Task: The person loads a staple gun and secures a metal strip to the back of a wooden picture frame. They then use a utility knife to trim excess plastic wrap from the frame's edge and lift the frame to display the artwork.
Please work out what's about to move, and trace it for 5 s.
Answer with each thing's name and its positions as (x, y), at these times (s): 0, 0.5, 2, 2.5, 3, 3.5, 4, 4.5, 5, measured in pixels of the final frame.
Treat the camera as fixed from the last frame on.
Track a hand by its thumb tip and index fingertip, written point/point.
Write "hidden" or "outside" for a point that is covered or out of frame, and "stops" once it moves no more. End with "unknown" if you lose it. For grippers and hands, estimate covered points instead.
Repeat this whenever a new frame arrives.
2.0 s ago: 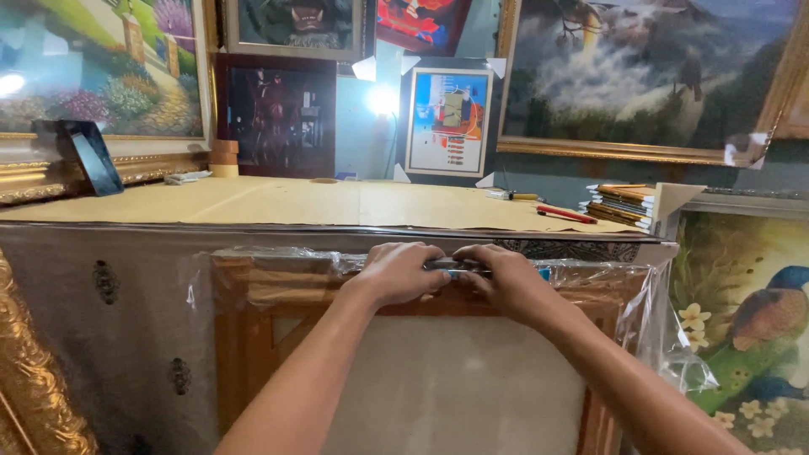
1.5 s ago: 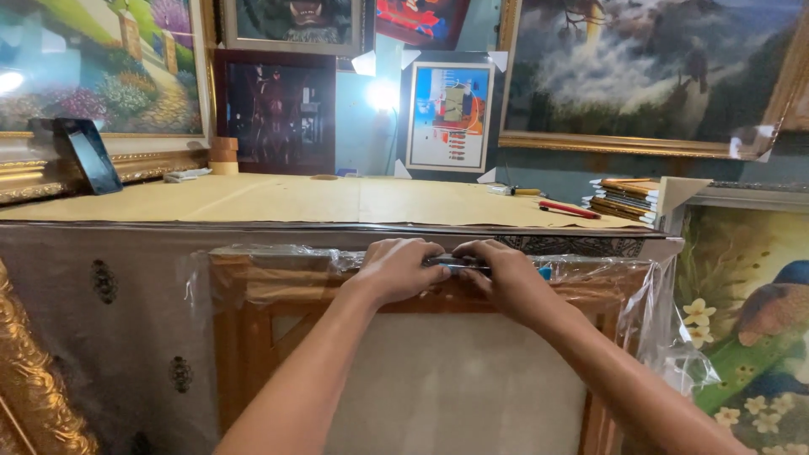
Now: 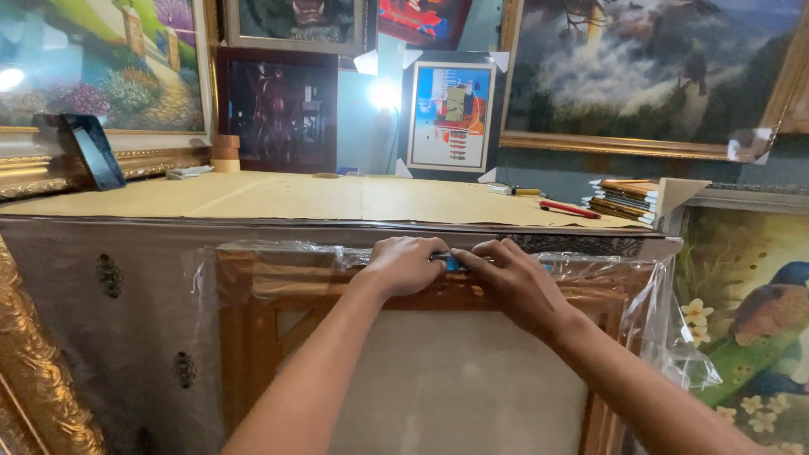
metal stapler with blue tip: (478, 264) (475, 266) (489, 250) (466, 270) (520, 232) (527, 285) (479, 281) (471, 291) (469, 290)
right hand: (468, 276)/(455, 254) (466, 278)/(458, 268) (479, 259)/(477, 235) (467, 279)/(461, 264) (491, 235)/(501, 224) (511, 232)/(509, 254) (462, 278)/(472, 261) (458, 284)/(458, 275) (456, 283)/(455, 279)

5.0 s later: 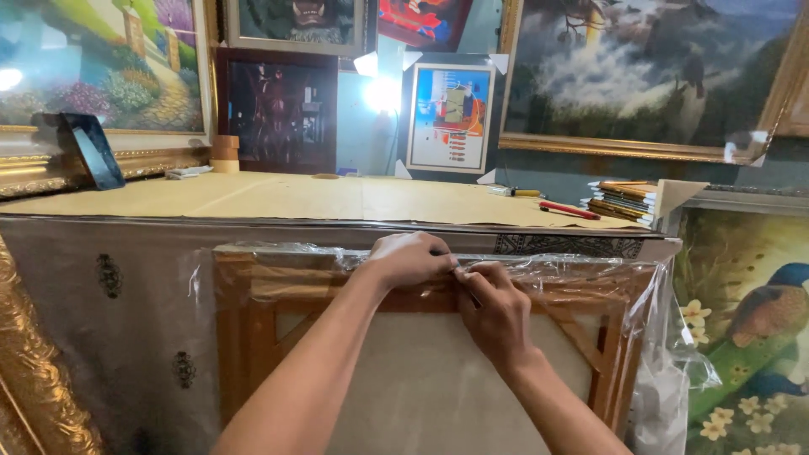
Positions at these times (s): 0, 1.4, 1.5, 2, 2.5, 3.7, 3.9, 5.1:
large wooden picture frame in clear plastic wrap: (430, 379) (438, 395) (442, 393) (456, 388) (467, 397) (452, 416) (449, 410) outside
metal stapler with blue tip: (470, 289) (539, 269) (543, 271) (594, 301) (629, 284) (683, 311) (625, 259) (774, 446)
left hand: (454, 256)/(453, 265) (467, 290)/(459, 246) (472, 284)/(463, 248) (482, 286)/(469, 247) (306, 282)/(300, 247) (179, 318)/(202, 319) (356, 254)/(358, 222) (624, 365)/(642, 279)
right hand: (457, 283)/(457, 279) (533, 278)/(526, 252) (540, 283)/(530, 253) (570, 319)/(582, 249) (642, 268)/(611, 256) (673, 304)/(647, 288) (610, 266)/(599, 245) (738, 409)/(748, 414)

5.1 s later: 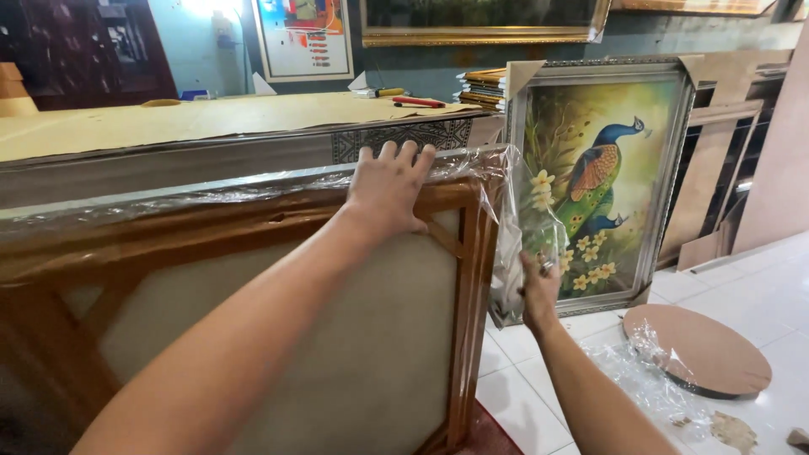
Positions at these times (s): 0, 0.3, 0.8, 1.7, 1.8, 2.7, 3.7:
large wooden picture frame in clear plastic wrap: (284, 354) (291, 345) (276, 355) (317, 99) outside outside outside
metal stapler with blue tip: (545, 265) (531, 236) (511, 292) (515, 92) outside outside outside
left hand: (426, 231)/(431, 152) (417, 229)/(429, 152) (414, 232)/(422, 156) outside outside outside unknown
right hand: (519, 245)/(535, 248) (505, 231)/(506, 224) (479, 301)/(493, 292) (485, 122)/(510, 63) outside outside outside

